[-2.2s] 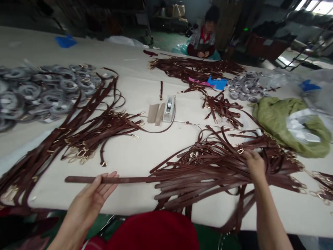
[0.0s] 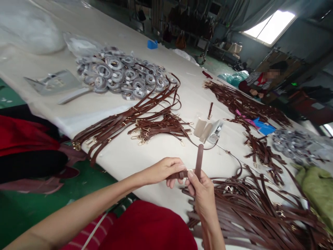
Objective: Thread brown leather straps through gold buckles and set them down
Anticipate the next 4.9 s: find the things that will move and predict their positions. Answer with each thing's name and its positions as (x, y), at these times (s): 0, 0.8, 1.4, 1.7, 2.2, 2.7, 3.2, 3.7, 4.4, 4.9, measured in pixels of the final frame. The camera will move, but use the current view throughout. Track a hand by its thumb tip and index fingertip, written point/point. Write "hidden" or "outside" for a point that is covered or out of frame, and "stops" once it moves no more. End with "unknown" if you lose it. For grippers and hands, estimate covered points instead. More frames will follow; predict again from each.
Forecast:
long brown leather strap: (198, 174) (211, 172) (196, 179) (185, 178) (184, 177) (185, 175) (194, 173) (192, 173) (196, 175) (182, 175)
short brown strap with gold buckle: (171, 176) (170, 176) (156, 179) (162, 183) (163, 181) (163, 183) (158, 180) (155, 180) (161, 178) (160, 177)
left hand: (187, 165)/(184, 175) (130, 177)/(132, 186) (131, 179)/(125, 186) (168, 192)/(173, 173) (166, 186)/(168, 182) (162, 182)/(170, 181) (153, 174)/(158, 183) (139, 172)/(147, 178) (150, 180)/(146, 189) (166, 180)/(170, 166)
right hand: (190, 171)/(188, 177) (203, 174)/(205, 175) (190, 176)/(187, 181) (178, 177)/(177, 184) (178, 176)/(178, 184) (179, 175)/(178, 183) (187, 172)/(186, 178) (185, 174)/(185, 179) (188, 173)/(190, 176) (175, 171)/(175, 179)

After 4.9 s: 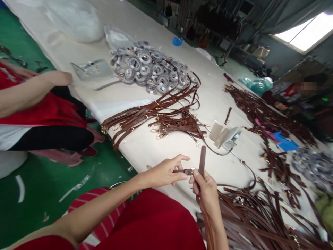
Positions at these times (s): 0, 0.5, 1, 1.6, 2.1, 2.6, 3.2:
long brown leather strap: (201, 175) (205, 180) (201, 186) (206, 184) (197, 181) (197, 180) (198, 184)
short brown strap with gold buckle: (174, 172) (175, 161) (169, 177) (160, 154) (170, 168) (174, 166) (180, 175)
left hand: (187, 177)/(190, 164) (182, 159)/(187, 156) (181, 145)/(190, 146) (160, 122)/(172, 119) (179, 141)/(188, 139) (182, 147)/(191, 142) (192, 165)/(196, 164)
right hand: (196, 169)/(193, 177) (208, 174)/(201, 181) (202, 179)/(196, 189) (208, 176)/(202, 185) (199, 171)/(192, 183) stops

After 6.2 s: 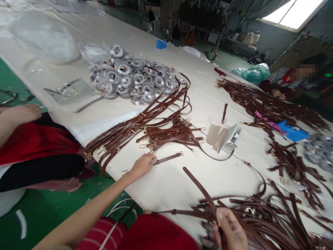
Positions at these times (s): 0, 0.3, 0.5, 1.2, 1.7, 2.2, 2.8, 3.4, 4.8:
long brown leather strap: (214, 210) (214, 210) (214, 209) (216, 211) (203, 221) (201, 222) (185, 217) (213, 212) (252, 236)
short brown strap with gold buckle: (180, 212) (179, 210) (179, 211) (179, 208) (182, 219) (176, 219) (168, 222) (192, 216) (224, 240)
left hand: (152, 161)/(154, 161) (174, 158)/(173, 154) (178, 157)/(177, 155) (182, 166)/(184, 166) (200, 221)/(208, 210) (193, 230)/(201, 213) (200, 229)/(191, 235) (211, 224)/(202, 222) (245, 247)/(237, 240)
right hand: (219, 211)/(217, 217) (219, 211)/(219, 217) (219, 211)/(219, 216) (220, 212)/(218, 216) (207, 215)/(203, 215) (209, 223)/(209, 229) (188, 229)/(187, 213) (223, 220)/(221, 207) (246, 240)/(239, 241)

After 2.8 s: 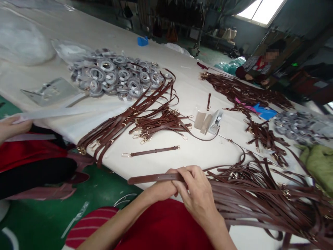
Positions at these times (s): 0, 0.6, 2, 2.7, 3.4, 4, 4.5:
long brown leather strap: (177, 177) (199, 171) (228, 182) (220, 186) (222, 189) (217, 187) (212, 190)
short brown strap with gold buckle: (164, 185) (183, 177) (208, 188) (208, 187) (201, 186) stops
left hand: (190, 184)/(183, 191) (197, 178)/(192, 181) (222, 188)/(219, 189) (218, 192)/(218, 185) (206, 194)/(205, 186) (207, 197)/(207, 188) (209, 196)/(210, 189)
right hand: (179, 182)/(177, 172) (206, 172)/(205, 167) (224, 184)/(219, 188) (225, 186)/(220, 183) (233, 190)/(232, 197) (221, 191)/(227, 199) (212, 186)/(215, 196)

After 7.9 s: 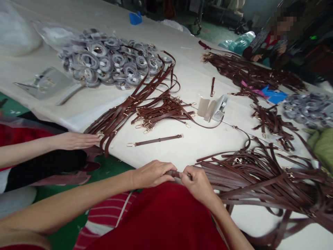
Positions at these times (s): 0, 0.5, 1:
long brown leather strap: (183, 176) (179, 186) (182, 189)
short brown strap with gold buckle: (171, 173) (169, 184) (170, 186)
left hand: (174, 179)/(175, 176) (175, 189)/(176, 186) (175, 192)/(177, 188)
right hand: (182, 175)/(188, 182) (177, 183)/(181, 192) (179, 188)/(183, 198)

